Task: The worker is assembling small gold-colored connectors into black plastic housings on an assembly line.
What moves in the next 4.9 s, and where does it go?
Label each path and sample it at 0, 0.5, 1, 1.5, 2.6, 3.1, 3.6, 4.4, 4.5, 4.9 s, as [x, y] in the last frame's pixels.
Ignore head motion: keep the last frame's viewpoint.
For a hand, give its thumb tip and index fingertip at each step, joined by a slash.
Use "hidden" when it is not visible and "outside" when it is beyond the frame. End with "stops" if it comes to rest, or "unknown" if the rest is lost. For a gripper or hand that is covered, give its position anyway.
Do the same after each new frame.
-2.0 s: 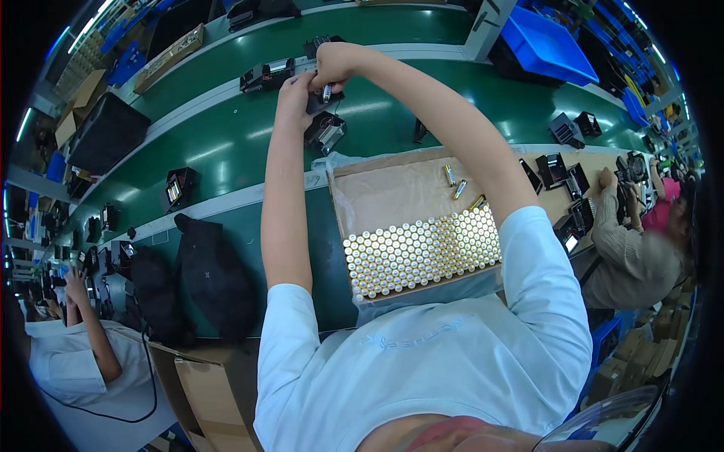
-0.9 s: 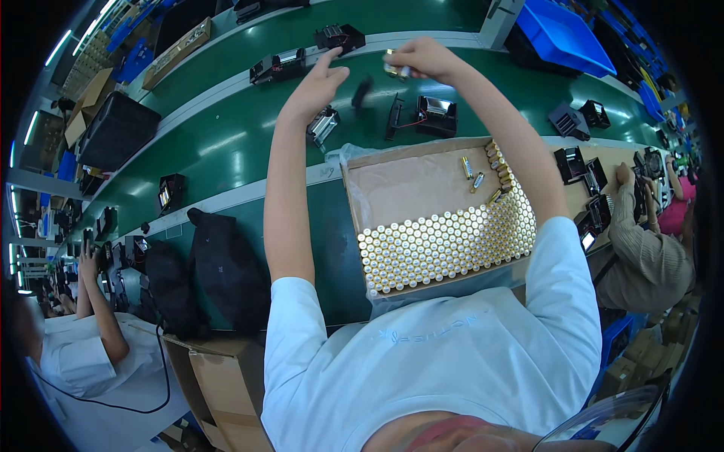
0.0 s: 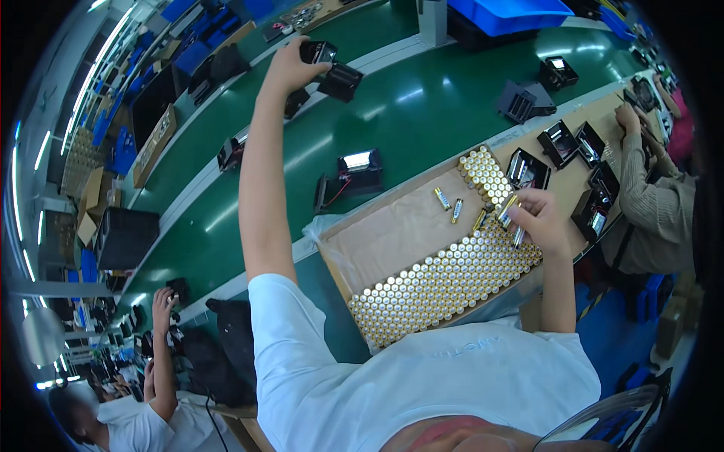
black plastic housing with wired lid: [326, 63] [321, 80] stops
black plastic housing with wired lid: [355, 173] [355, 173] [301, 228] [264, 236] [244, 241] [242, 240] [190, 298] stops
black plastic housing with wired lid: [524, 102] [524, 102] [524, 102] [524, 102] [524, 102] [524, 102] [355, 194] [306, 213] [301, 213] [258, 212]
bunch of gold batteries: [512, 219] [535, 226] [374, 267] [240, 262] [221, 256] [241, 237] [186, 297] stops
pair of gold batteries: [449, 205] [449, 205] [449, 205] [449, 205] [449, 205] [449, 205] [449, 205] [439, 217] [439, 220] [378, 202]
left hand: [323, 70]/[309, 42] [297, 132]/[305, 110] [280, 219]/[283, 200] [282, 175]/[280, 168] [304, 171]/[283, 157] [291, 181]/[269, 165] [324, 176]/[308, 154] [315, 163]/[313, 152] [312, 163]/[309, 153] [276, 160]/[267, 151]
right hand: [509, 212]/[505, 207] [533, 221]/[528, 221] [393, 184]/[403, 192] [285, 174]/[304, 177] [278, 153]/[288, 139] [294, 159]/[302, 147] [377, 157]/[368, 143] [449, 202]/[439, 201] [446, 206]/[438, 203] [395, 215]/[399, 206]

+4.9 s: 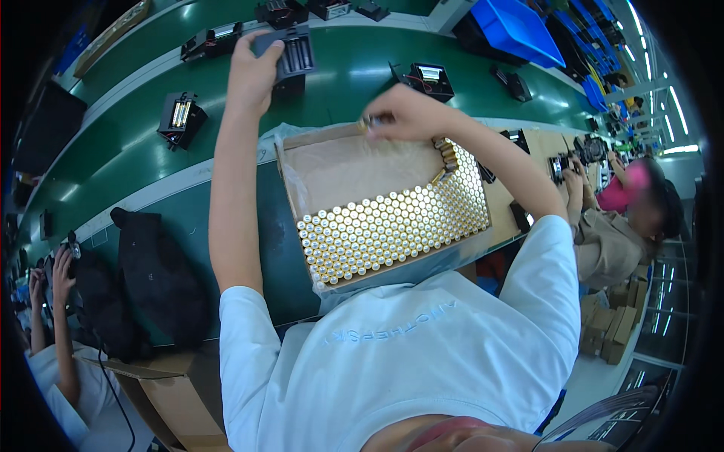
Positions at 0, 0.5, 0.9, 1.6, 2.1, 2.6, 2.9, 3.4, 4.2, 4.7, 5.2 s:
black plastic housing with wired lid: [287, 58] [296, 63] [286, 67] [282, 73] [253, 73] [223, 77] [218, 110] [70, 186] stops
black plastic housing with wired lid: [428, 81] [428, 81] [428, 81] [428, 81] [428, 81] [428, 81] [428, 81] [285, 94] [263, 93] [276, 85] [273, 82]
pair of gold batteries: [368, 122] [306, 47] [297, 65] [278, 61] [253, 66] [232, 66] hidden hidden hidden hidden hidden
gold battery: [438, 176] [438, 176] [438, 176] [438, 175] [404, 151] [241, 69] hidden hidden hidden hidden hidden
bunch of gold batteries: hidden hidden hidden hidden hidden hidden hidden hidden [438, 134] [329, 71] [286, 66]
left hand: [277, 44]/[267, 34] [295, 44]/[282, 39] [297, 55]/[274, 49] [289, 66]/[263, 50] [259, 64]/[234, 53] [240, 65]/[222, 53] [197, 98]/[192, 68] [264, 90]/[262, 80] [256, 71]/[252, 69] [263, 63]/[262, 64] [267, 50]/[273, 56]
right hand: [378, 140]/[385, 133] [305, 57]/[319, 57] [308, 70]/[312, 72] [438, 166]/[433, 159] [402, 158]/[392, 152] [249, 61]/[251, 55] [346, 88]/[336, 81] [436, 129]/[449, 116] [439, 122]/[451, 122] [313, 66]/[332, 63] [270, 62]/[284, 51]

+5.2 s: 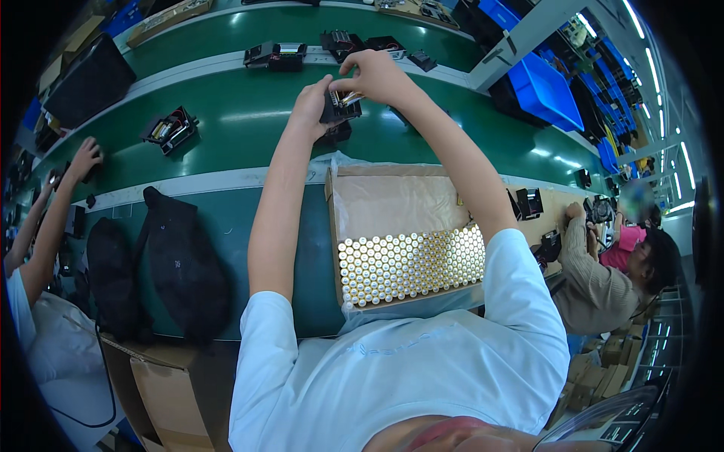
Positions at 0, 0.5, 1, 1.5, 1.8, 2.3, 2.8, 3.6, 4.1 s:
black plastic housing with wired lid: [340, 111] [334, 108] [315, 108] [302, 102] [292, 97] [283, 115] [155, 136] stops
black plastic housing with wired lid: [499, 137] [499, 137] [499, 137] [499, 137] [499, 137] [354, 105] [376, 111] [392, 120] [390, 123]
bunch of gold batteries: [347, 97] [345, 93] [332, 94] [321, 90] [305, 91] hidden hidden hidden hidden
bunch of gold batteries: hidden hidden hidden hidden hidden hidden hidden [395, 112] [377, 112]
left hand: [331, 77]/[333, 84] [333, 87]/[323, 82] [325, 85]/[315, 79] [328, 94]/[302, 76] [307, 96]/[284, 75] [266, 90]/[252, 75] [334, 97]/[329, 82] [371, 103]/[366, 93] [377, 95]/[368, 96]
right hand: [334, 90]/[347, 83] [345, 70]/[355, 71] [331, 73]/[340, 75] [312, 70]/[314, 64] [303, 81]/[304, 86] [316, 109]/[322, 96] [447, 175]/[450, 168] [406, 122]/[405, 115] [397, 105]/[394, 93]

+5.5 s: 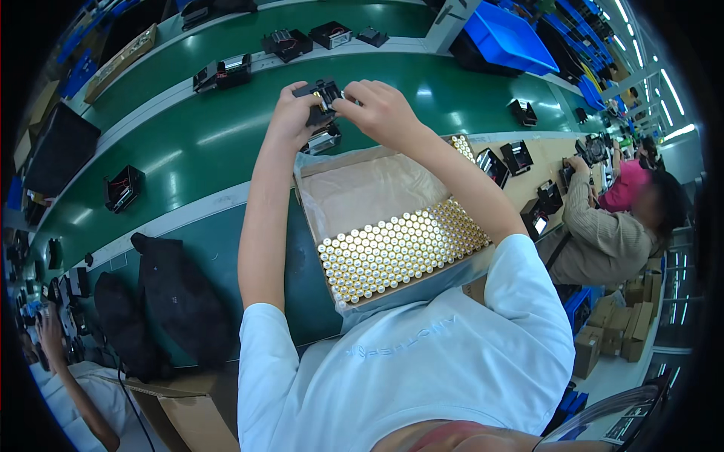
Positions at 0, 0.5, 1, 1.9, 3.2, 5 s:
black plastic housing with wired lid: [321, 108] [321, 106] [317, 102] [157, 194] stops
cardboard box of gold batteries: [389, 226] [389, 226] [389, 226] [405, 216] [362, 241] [328, 253]
left hand: [320, 97]/[307, 84] [332, 105]/[311, 80] [324, 108]/[301, 80] [333, 166]/[327, 152] [285, 181]/[268, 179] [263, 188]/[251, 187]
right hand: [347, 106]/[346, 101] [343, 88]/[335, 77] [325, 88]/[320, 85] [499, 219]/[498, 211] [452, 241]/[454, 226] [455, 241]/[450, 227]

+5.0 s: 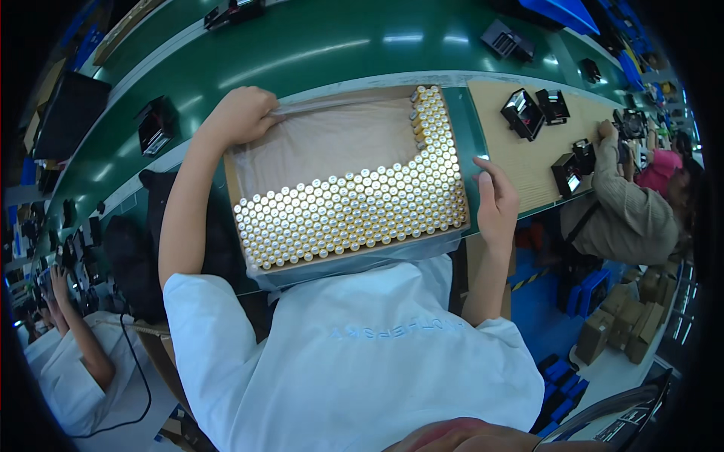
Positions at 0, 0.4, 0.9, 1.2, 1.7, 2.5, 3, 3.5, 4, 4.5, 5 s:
black plastic housing with wired lid: [507, 42] [507, 42] [507, 42] [507, 42] [507, 42] [507, 42] [395, 31] [348, 22] [320, 32] [272, 50] [221, 64]
bunch of gold batteries: hidden hidden hidden hidden [401, 156] [439, 18] [449, 33] [410, 96] [397, 57] [276, 24] [233, 25]
left hand: [278, 114]/[266, 113] [286, 109]/[277, 106] [410, 156]/[396, 162] [407, 152]/[395, 157] [409, 148]/[402, 151] [430, 10]/[425, 12] [377, 30]/[377, 26] [332, 16]/[334, 12] [306, 28]/[306, 16] [255, 32]/[265, 28] [219, 45]/[223, 45]
right hand: [483, 181]/[479, 166] [483, 97]/[471, 78] [453, 39]/[443, 34] [485, 55]/[489, 63] [472, 53]/[475, 59] [443, 28]/[446, 29] [438, 44]/[445, 49] [421, 111]/[423, 99] [393, 60]/[402, 59] [260, 21]/[288, 20] [221, 25]/[224, 32]

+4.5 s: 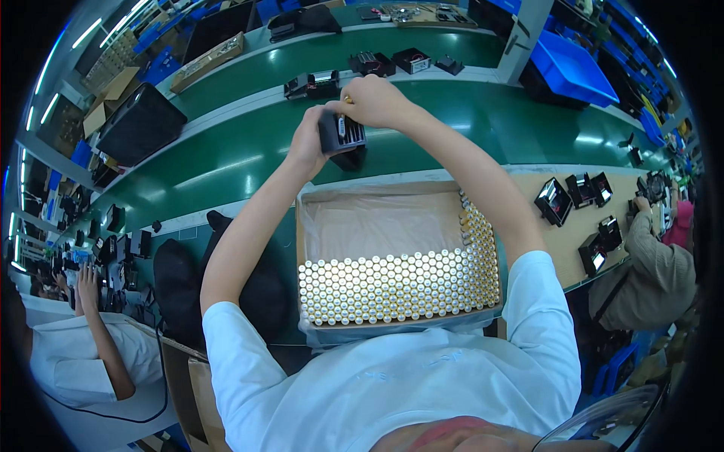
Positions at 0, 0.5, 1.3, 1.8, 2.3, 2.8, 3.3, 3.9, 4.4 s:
black plastic housing with wired lid: [343, 134] [283, 144] [269, 143] [288, 135] [280, 126] [284, 142] [306, 144] [364, 150] [364, 150]
bunch of gold batteries: [345, 110] [310, 103] [292, 122] [302, 123] [277, 115] [272, 148] hidden hidden hidden
left hand: [328, 113]/[335, 110] [294, 117]/[296, 118] [289, 117]/[284, 111] [305, 125]/[286, 112] [280, 123]/[260, 107] [257, 140]/[244, 128] [310, 134]/[306, 119] [462, 209]/[449, 215] [457, 212]/[453, 218]
right hand: [333, 105]/[355, 107] [301, 101]/[301, 108] [293, 112]/[286, 107] [288, 101]/[291, 96] [306, 108]/[301, 101] [451, 169]/[433, 164] [456, 153]/[443, 150] [461, 148]/[448, 146] [459, 152]/[448, 153]

